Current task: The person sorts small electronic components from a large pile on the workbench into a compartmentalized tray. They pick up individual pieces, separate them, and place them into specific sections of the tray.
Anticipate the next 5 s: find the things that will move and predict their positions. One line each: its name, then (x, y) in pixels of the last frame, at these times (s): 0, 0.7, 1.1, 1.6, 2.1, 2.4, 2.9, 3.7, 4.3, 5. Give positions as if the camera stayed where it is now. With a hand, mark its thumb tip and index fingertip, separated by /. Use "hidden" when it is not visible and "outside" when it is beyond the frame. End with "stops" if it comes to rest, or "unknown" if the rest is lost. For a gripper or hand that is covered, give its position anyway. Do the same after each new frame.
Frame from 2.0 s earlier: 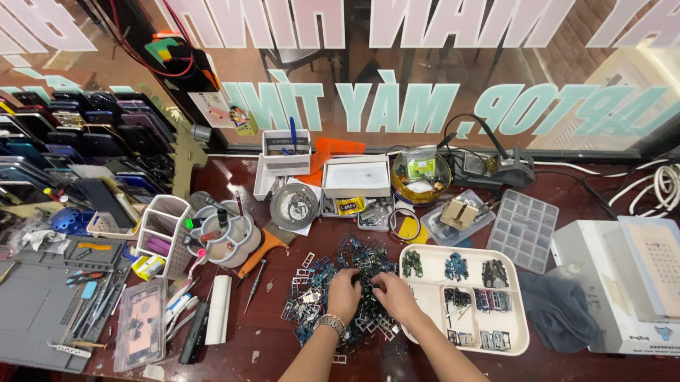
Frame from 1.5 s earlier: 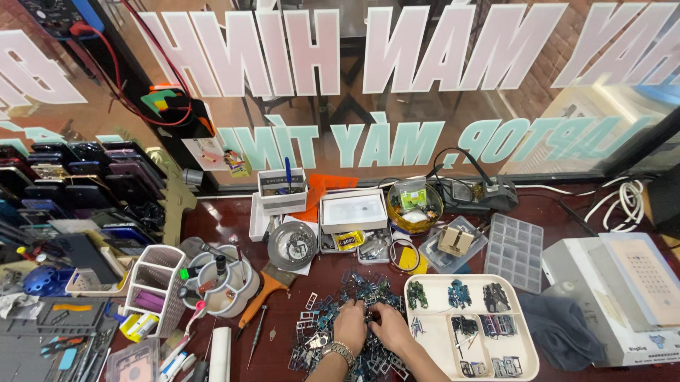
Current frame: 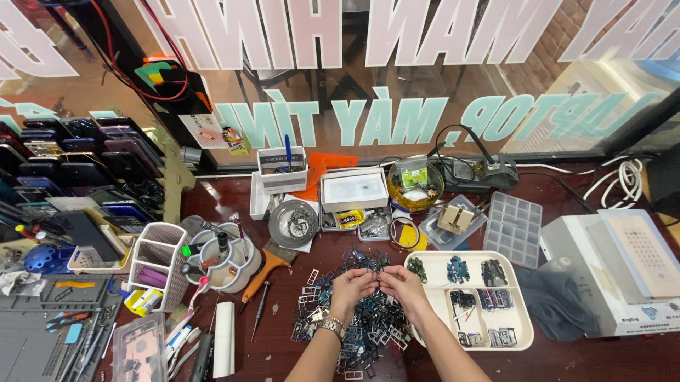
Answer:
small dark SIM tray: (378, 276) (404, 290) (474, 301) (523, 298) (522, 295) (493, 294) hidden hidden hidden hidden
small dark SIM tray: hidden hidden hidden hidden hidden hidden hidden hidden (371, 287) (383, 278)
left hand: (368, 274)/(370, 271) (403, 292)/(402, 289) (469, 301)/(467, 296) (509, 315)/(514, 300) (512, 312)/(515, 293) (488, 293)/(489, 286) (379, 299)/(376, 296) (357, 302)/(355, 301) (363, 294)/(364, 292) (371, 284)/(373, 285)
right hand: (385, 275)/(383, 272) (409, 292)/(406, 289) (479, 306)/(478, 304) (527, 305)/(529, 302) (530, 296)/(532, 293) (502, 285)/(503, 285) (412, 297)/(409, 292) (386, 319)/(386, 306) (376, 284)/(372, 282) (391, 280)/(388, 275)

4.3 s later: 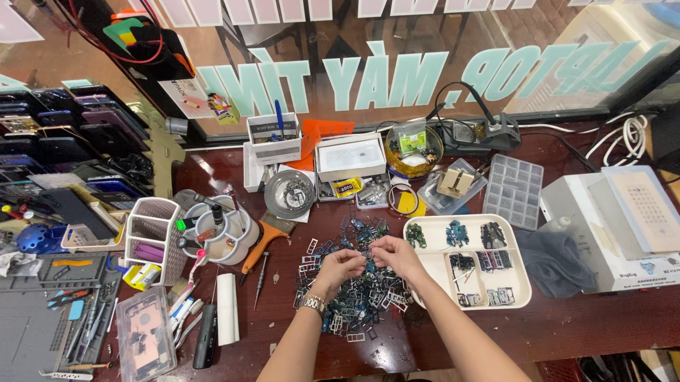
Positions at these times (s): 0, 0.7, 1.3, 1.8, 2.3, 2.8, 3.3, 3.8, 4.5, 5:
small dark SIM tray: (369, 251) (380, 243) (419, 248) (488, 254) (494, 254) hidden hidden hidden hidden hidden
left hand: (361, 259)/(362, 257) (368, 249)/(371, 250) (414, 250)/(414, 251) (479, 261)/(482, 251) (482, 261)/(487, 250) (425, 245)/(426, 241) (360, 262)/(358, 255) (359, 260)/(357, 258) (367, 266)/(363, 262) (371, 253)/(371, 251)
right hand: (373, 248)/(370, 247) (388, 244)/(386, 240) (423, 249)/(423, 243) (495, 259)/(495, 255) (504, 252)/(507, 249) (446, 246)/(445, 244) (384, 272)/(382, 260) (382, 272)/(382, 262) (379, 268)/(379, 255) (382, 250)/(380, 251)

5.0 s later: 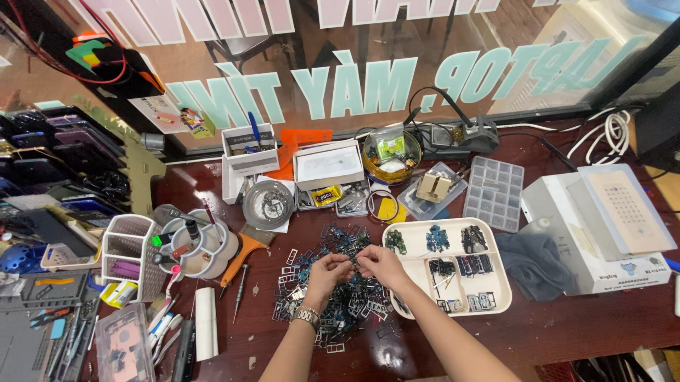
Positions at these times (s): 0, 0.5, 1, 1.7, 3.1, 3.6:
small black and silver phone component: (354, 261) (376, 263) (369, 271) (364, 263) (483, 231) hidden
left hand: (347, 262)/(348, 259) (349, 285)/(342, 268) (345, 273)/(339, 264) (357, 267)/(359, 261) (470, 240)/(470, 236) (391, 242)/(392, 240)
right hand: (359, 258)/(357, 259) (384, 264)/(377, 259) (378, 271)/(377, 266) (370, 265)/(370, 257) (497, 230)/(496, 223) (411, 246)/(410, 242)

